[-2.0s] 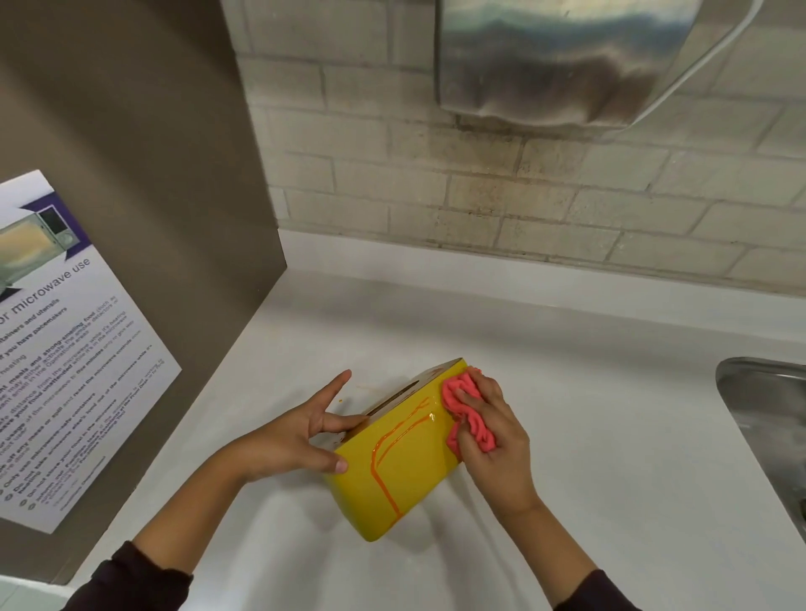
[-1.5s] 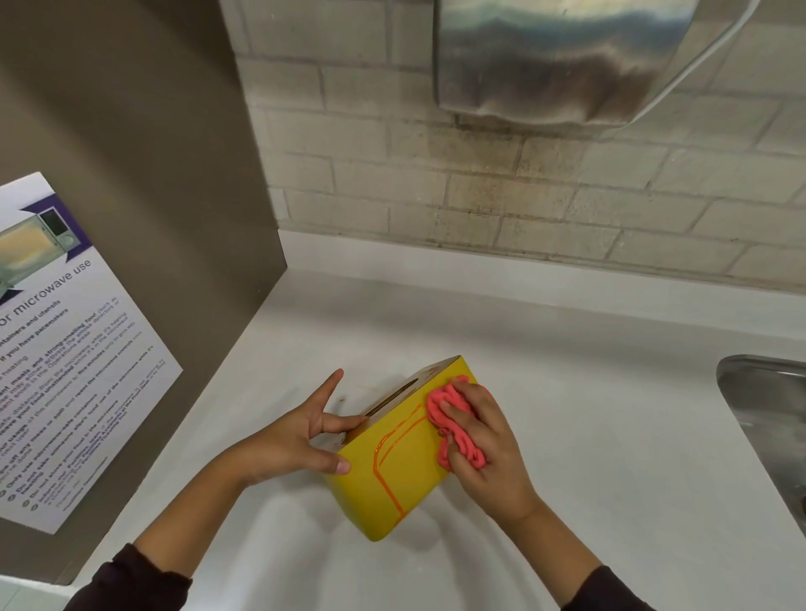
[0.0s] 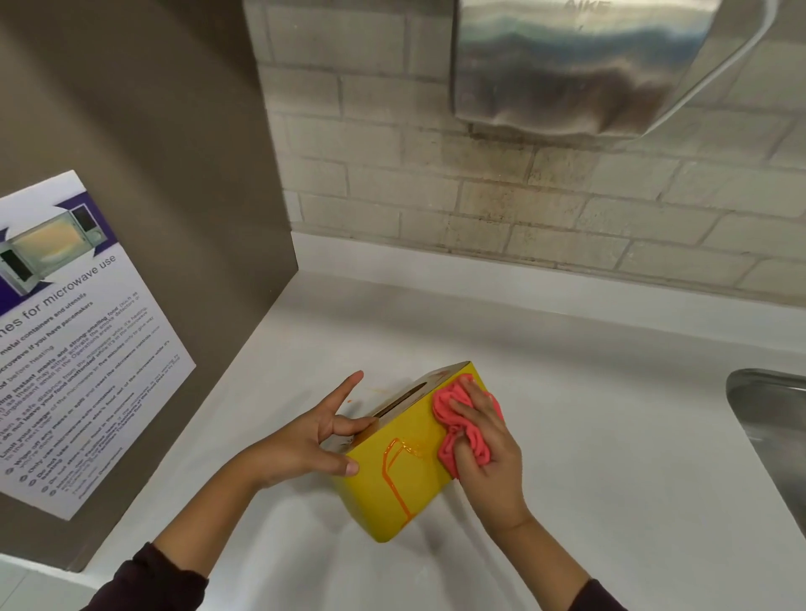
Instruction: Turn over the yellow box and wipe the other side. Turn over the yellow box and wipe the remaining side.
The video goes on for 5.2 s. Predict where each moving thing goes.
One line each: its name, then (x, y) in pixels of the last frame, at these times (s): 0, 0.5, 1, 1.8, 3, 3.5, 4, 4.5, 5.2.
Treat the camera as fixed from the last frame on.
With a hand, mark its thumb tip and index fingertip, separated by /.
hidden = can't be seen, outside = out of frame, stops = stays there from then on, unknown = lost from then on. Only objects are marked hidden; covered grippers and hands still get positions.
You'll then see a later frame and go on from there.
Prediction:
yellow tissue box: (414, 451) (415, 448) (415, 449) (413, 444) (399, 433) (409, 442) (420, 436) (397, 429) (370, 424)
pink-red cleaning cloth: (462, 423) (423, 449) (401, 461) (400, 458) (489, 523) (494, 464) (463, 551) (484, 543) (508, 526)
left hand: (359, 470)/(360, 376) (356, 465)/(357, 371) (355, 468)/(361, 371) (352, 463)/(356, 369) (346, 458)/(343, 368) (363, 470)/(352, 367) (386, 481)/(353, 360) (354, 499)/(363, 375) (476, 444)/(425, 346)
right hand: (458, 429)/(443, 393) (421, 467)/(397, 432) (402, 473)/(376, 431) (402, 460)/(384, 415) (490, 494)/(469, 472) (505, 429)/(486, 418) (445, 492)/(434, 504) (462, 495)/(439, 491) (505, 477)/(507, 479)

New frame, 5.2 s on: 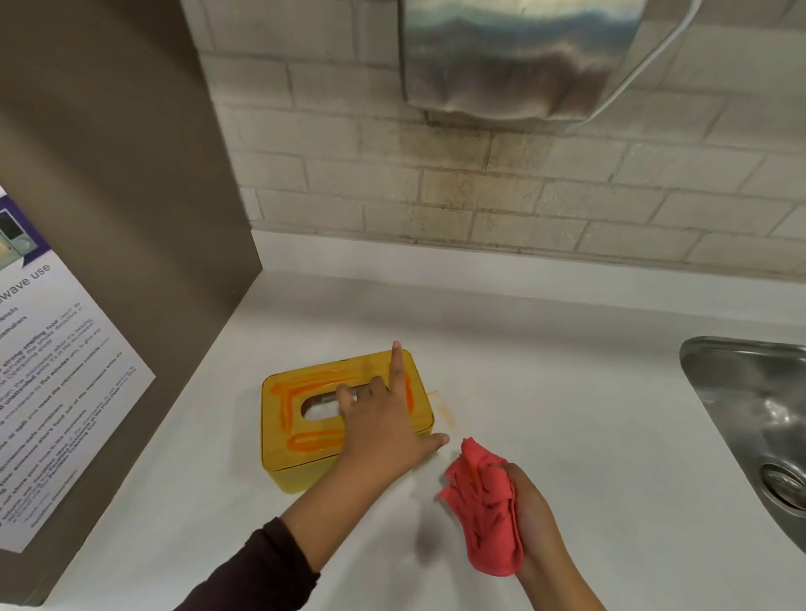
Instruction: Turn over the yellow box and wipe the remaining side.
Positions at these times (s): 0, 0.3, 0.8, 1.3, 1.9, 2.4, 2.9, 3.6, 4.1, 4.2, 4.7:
yellow tissue box: (343, 420) (339, 418) (381, 424) (378, 435) (388, 435) (391, 432) (389, 427) (387, 427) (387, 430) (388, 429) (389, 418)
pink-red cleaning cloth: (482, 506) (492, 496) (465, 377) (417, 375) (431, 376) (446, 392) (433, 402) (423, 406) (404, 419) (404, 422) (412, 442)
left hand: (449, 430)/(393, 337) (440, 418)/(384, 325) (349, 411)/(320, 322) (359, 409)/(322, 323) (369, 414)/(330, 326) (368, 415)/(332, 325) (359, 405)/(330, 323) (358, 403)/(334, 322) (359, 400)/(328, 322) (358, 399)/(326, 320) (353, 394)/(323, 318)
right hand: (477, 459)/(480, 461) (512, 448)/(477, 440) (456, 371)/(459, 332) (413, 382)/(393, 345) (426, 390)/(420, 325) (441, 389)/(436, 338) (439, 408)/(423, 365) (434, 402)/(411, 370) (393, 437)/(371, 377) (393, 445)/(365, 389) (410, 470)/(376, 453)

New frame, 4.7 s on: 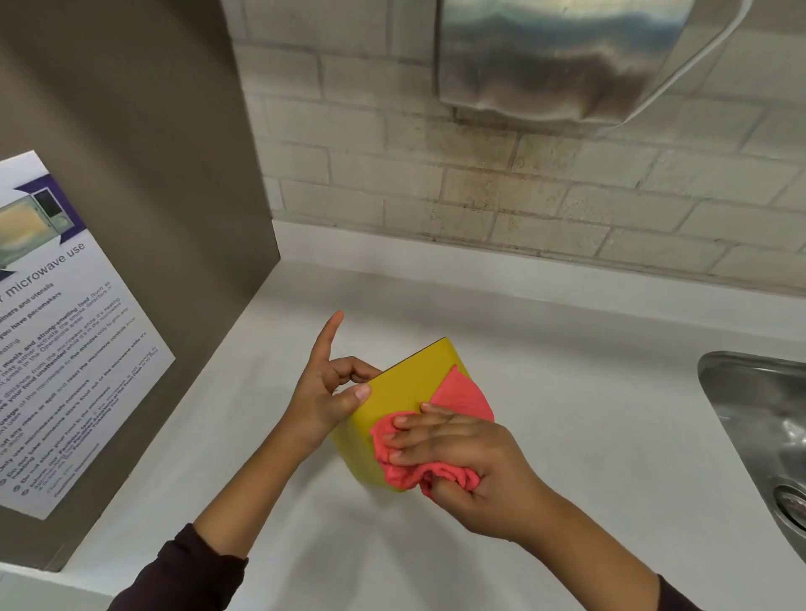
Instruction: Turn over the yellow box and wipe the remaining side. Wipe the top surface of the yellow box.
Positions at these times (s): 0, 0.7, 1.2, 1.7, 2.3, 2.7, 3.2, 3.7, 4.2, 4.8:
yellow tissue box: (404, 413) (398, 404) (387, 402) (385, 401) (361, 402) (363, 428) (369, 432) stops
pink-red cleaning cloth: (428, 438) (534, 493) (467, 392) (457, 399) (496, 492) (527, 481) (543, 465) (552, 456) (565, 449) (560, 441)
left hand: (372, 387)/(344, 311) (362, 380)/(334, 312) (365, 379)/(326, 315) (366, 378)/(326, 328) (425, 421)/(365, 336) (472, 481)/(419, 374) (550, 519)/(541, 462) (544, 425)/(549, 420) (570, 378)/(567, 382) (547, 383)/(550, 389)
right hand: (425, 466)/(393, 447) (530, 446)/(520, 437) (485, 374)/(477, 341) (453, 386)/(468, 352) (504, 451)/(475, 429) (552, 465)/(510, 443) (553, 457)/(543, 460) (598, 474)/(594, 484) (528, 502)/(538, 488) (581, 451)/(594, 440)

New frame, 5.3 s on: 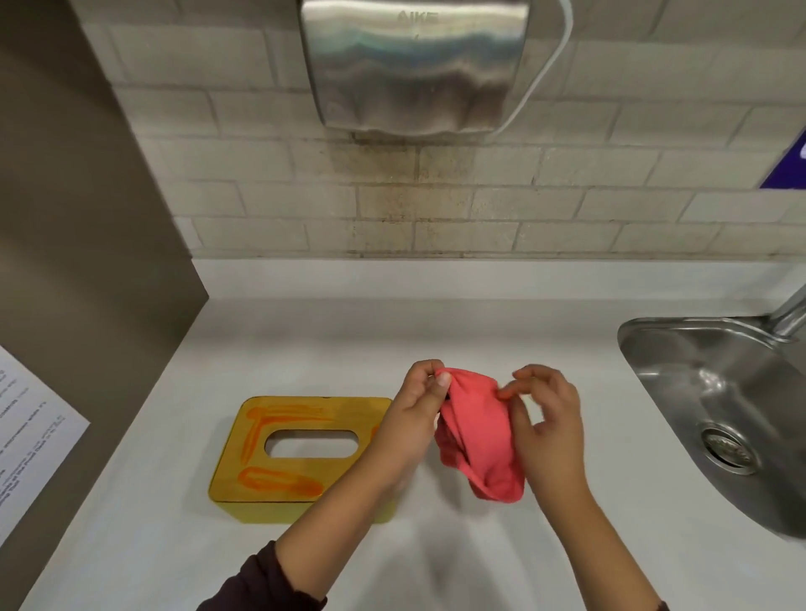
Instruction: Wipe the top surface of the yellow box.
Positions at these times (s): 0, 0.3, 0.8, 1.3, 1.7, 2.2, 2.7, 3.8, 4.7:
pink-red cleaning cloth: (480, 432) (480, 444) (460, 443) (439, 433) (387, 414) (361, 426) (366, 453) (396, 410) (444, 465)
left hand: (450, 372)/(457, 376) (476, 355)/(481, 361) (416, 394)/(421, 393) (339, 449)/(334, 421) (190, 461)/(198, 446) (212, 459)/(214, 441) (210, 462)/(211, 445) (212, 462)/(225, 439) (214, 487)/(211, 454)
right hand: (513, 401)/(496, 394) (500, 412)/(450, 407) (475, 424)/(446, 397) (448, 426)/(434, 389) (389, 430)/(372, 400) (359, 416)/(340, 409) (365, 441)/(340, 440) (404, 430)/(376, 434) (457, 431)/(426, 444)

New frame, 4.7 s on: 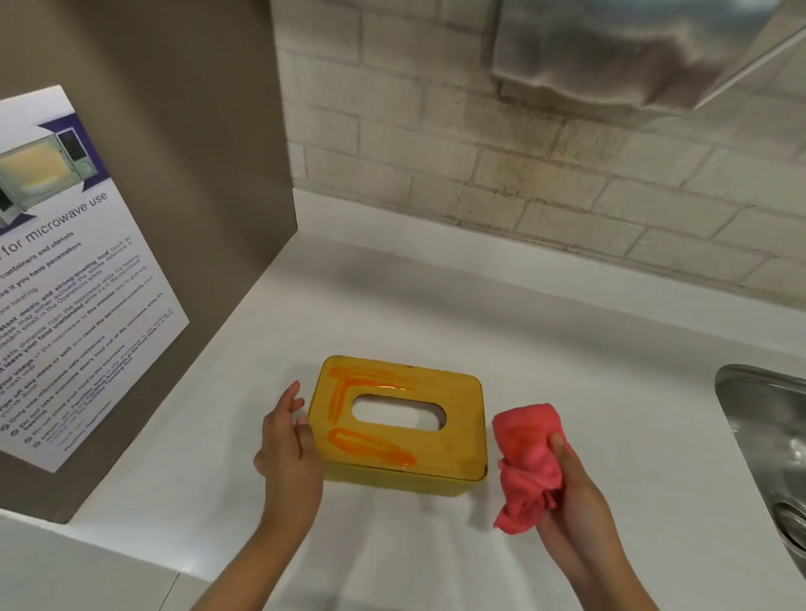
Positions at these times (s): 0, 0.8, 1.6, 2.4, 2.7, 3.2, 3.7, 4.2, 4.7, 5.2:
yellow tissue box: (397, 425) (420, 457) (423, 456) (425, 453) (426, 453) (422, 456) (425, 457) (426, 452) (423, 447) (418, 432)
pink-red cleaning cloth: (528, 464) (522, 480) (427, 513) (392, 506) (427, 494) (525, 458) (484, 488) (396, 555) (472, 493) (471, 469)
left hand: (297, 415)/(297, 384) (371, 565)/(317, 410) (391, 564)/(335, 415) (394, 559)/(320, 415) (394, 561)/(320, 415) (397, 560)/(318, 415) (397, 557)/(320, 415) (402, 554)/(323, 412) (382, 550)/(312, 410) (428, 512)/(432, 464)
right hand: (551, 434)/(511, 437) (525, 478)/(515, 448) (431, 514)/(412, 468) (398, 594)/(378, 535) (453, 566)/(419, 511) (530, 455)/(499, 413) (493, 503)/(473, 457) (402, 564)/(380, 505) (488, 479)/(451, 470) (479, 511)/(463, 433)

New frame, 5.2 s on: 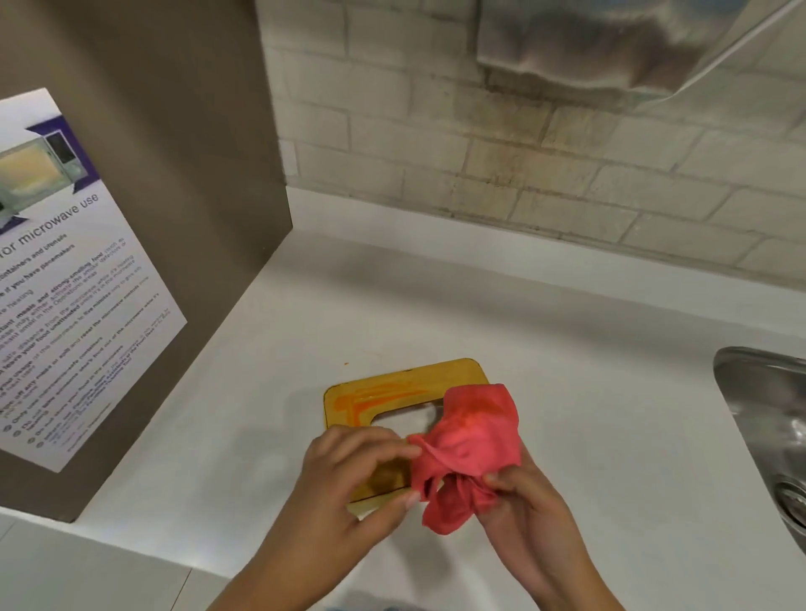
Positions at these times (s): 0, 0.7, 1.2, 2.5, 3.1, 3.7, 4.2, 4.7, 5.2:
pink-red cleaning cloth: (466, 454) (465, 457) (461, 466) (502, 364) (460, 371) (389, 385) (357, 405) (359, 434) (381, 450)
left hand: (423, 496)/(427, 449) (444, 475)/(434, 456) (421, 382)/(420, 395) (347, 434)/(344, 425) (374, 526)/(316, 384) (378, 508)/(310, 381) (377, 508)/(312, 383) (376, 507)/(303, 389) (377, 511)/(299, 388)
right hand: (475, 494)/(459, 420) (467, 442)/(457, 415) (483, 473)/(434, 428) (495, 370)/(503, 319) (452, 399)/(448, 349) (382, 396)/(375, 360) (355, 424)/(342, 397) (366, 433)/(366, 427) (383, 437)/(375, 438)

